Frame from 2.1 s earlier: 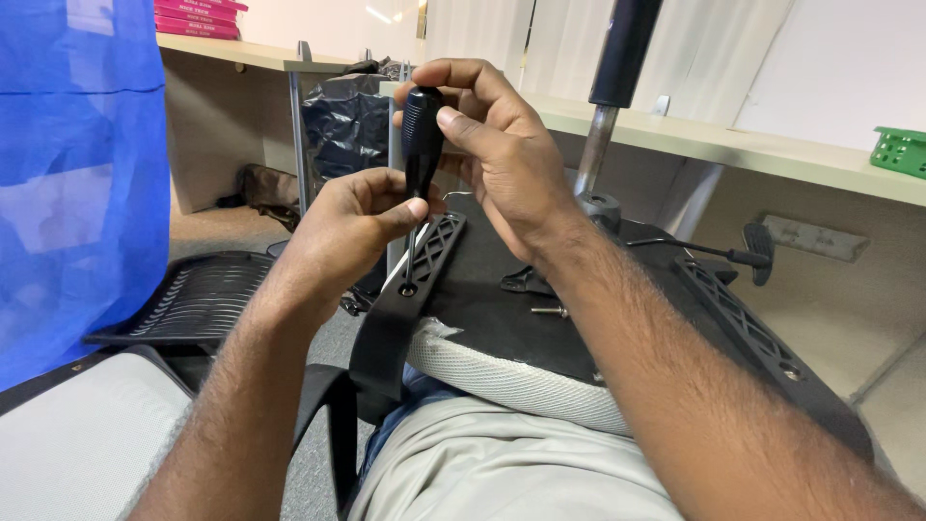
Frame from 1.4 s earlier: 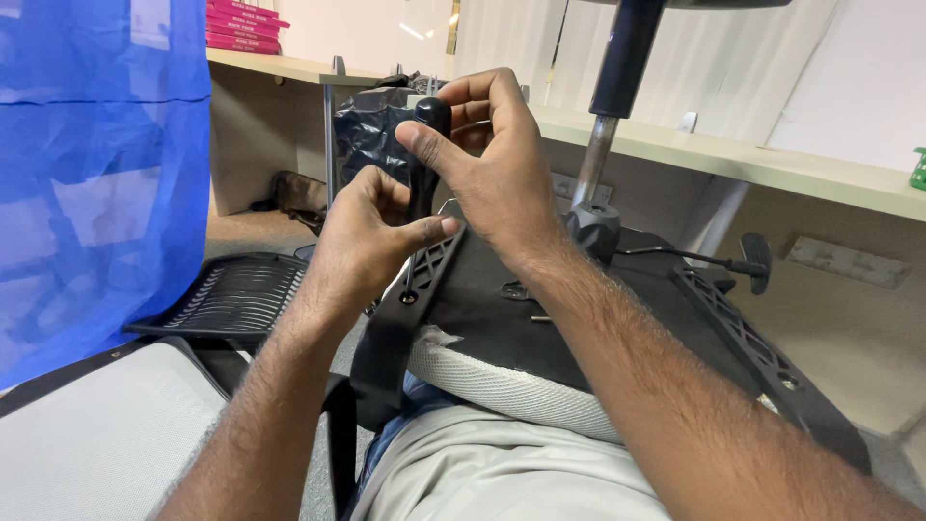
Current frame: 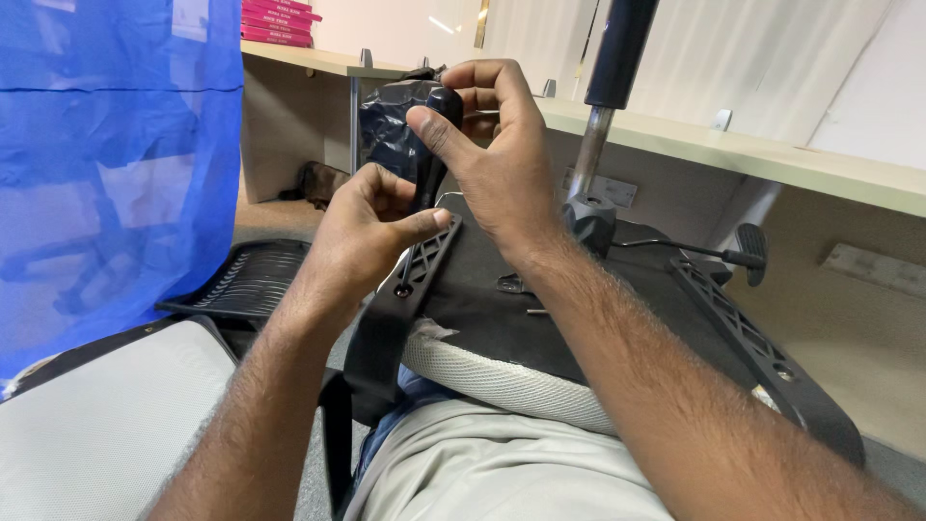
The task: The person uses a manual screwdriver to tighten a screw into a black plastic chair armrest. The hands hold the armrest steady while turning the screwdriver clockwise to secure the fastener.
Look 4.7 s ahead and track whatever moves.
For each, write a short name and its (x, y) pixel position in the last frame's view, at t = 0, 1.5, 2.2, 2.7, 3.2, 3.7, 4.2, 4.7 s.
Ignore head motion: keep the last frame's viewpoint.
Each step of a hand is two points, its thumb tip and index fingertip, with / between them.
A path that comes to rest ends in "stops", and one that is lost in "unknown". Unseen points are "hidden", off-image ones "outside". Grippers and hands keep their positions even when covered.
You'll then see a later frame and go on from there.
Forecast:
black-handled screwdriver: (427, 185) (441, 171) (437, 174) (422, 179) (421, 182) (423, 184) (429, 181) (436, 173)
left hand: (443, 212)/(418, 203) (451, 189)/(445, 169) (467, 204)/(438, 187) (428, 181)/(452, 172) (435, 205)/(415, 187) (452, 216)/(410, 199) (415, 177)/(426, 143) (438, 188)/(436, 154)
right hand: (416, 119)/(446, 87) (441, 110)/(444, 76) (420, 119)/(449, 92) (441, 110)/(410, 94) (431, 107)/(430, 76) (401, 123)/(437, 94) (448, 104)/(431, 81) (453, 107)/(451, 84)

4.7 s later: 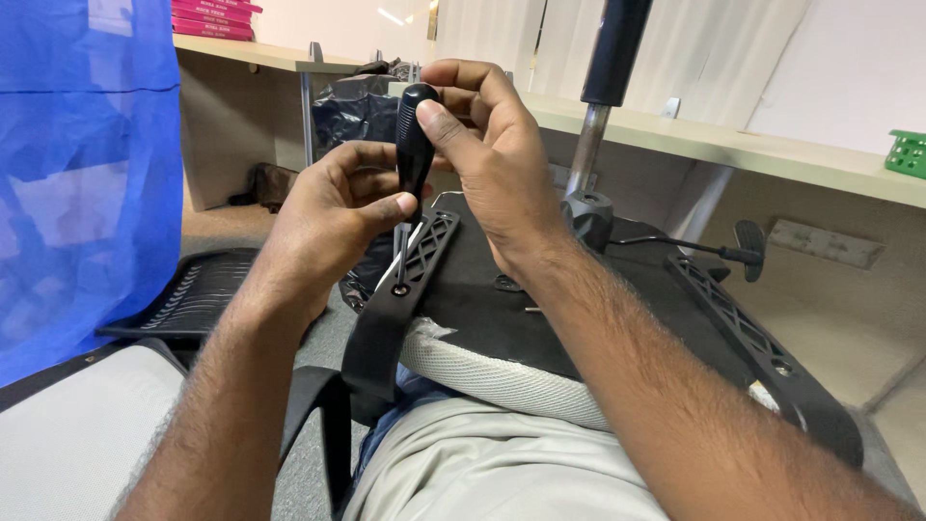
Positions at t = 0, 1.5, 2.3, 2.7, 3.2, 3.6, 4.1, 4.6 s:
left hand: (414, 196)/(408, 158) (407, 201)/(418, 170) (439, 235)/(394, 217) (435, 218)/(425, 204) (401, 206)/(416, 175) (418, 212)/(409, 176) (437, 215)/(405, 196) (437, 207)/(404, 196)
right hand: (428, 107)/(423, 81) (436, 125)/(424, 78) (389, 125)/(429, 83) (388, 130)/(417, 75) (435, 109)/(403, 76) (428, 116)/(436, 81) (391, 123)/(427, 82) (400, 124)/(419, 86)

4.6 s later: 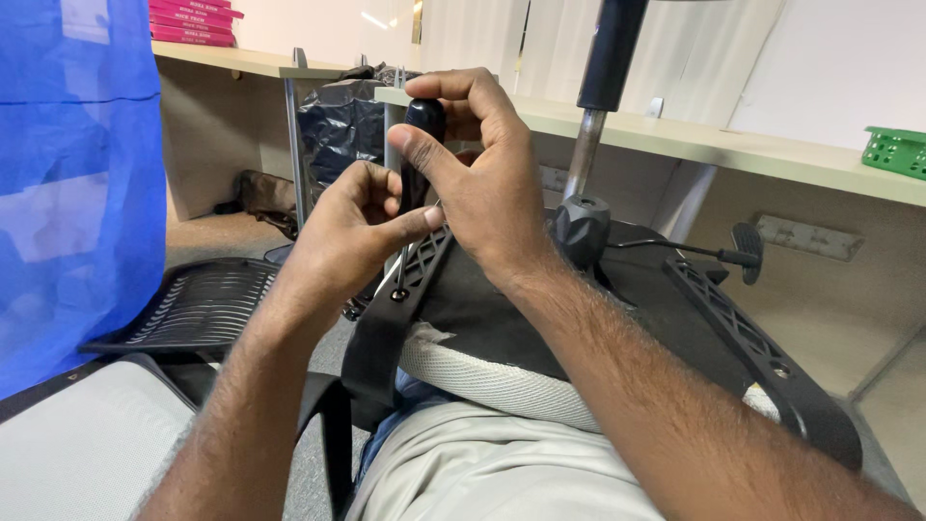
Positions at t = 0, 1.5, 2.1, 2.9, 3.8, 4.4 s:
black-handled screwdriver: (412, 191) (403, 199) (393, 199) (396, 193) (413, 189) (391, 189)
left hand: (433, 215)/(400, 206) (427, 233)/(382, 218) (420, 227)/(398, 209) (405, 224)/(406, 216) (446, 223)/(397, 209) (387, 210)/(395, 206)
right hand: (395, 135)/(413, 97) (375, 139)/(429, 92) (387, 126)/(395, 91) (413, 117)/(395, 80) (398, 132)/(427, 93) (401, 123)/(380, 86)

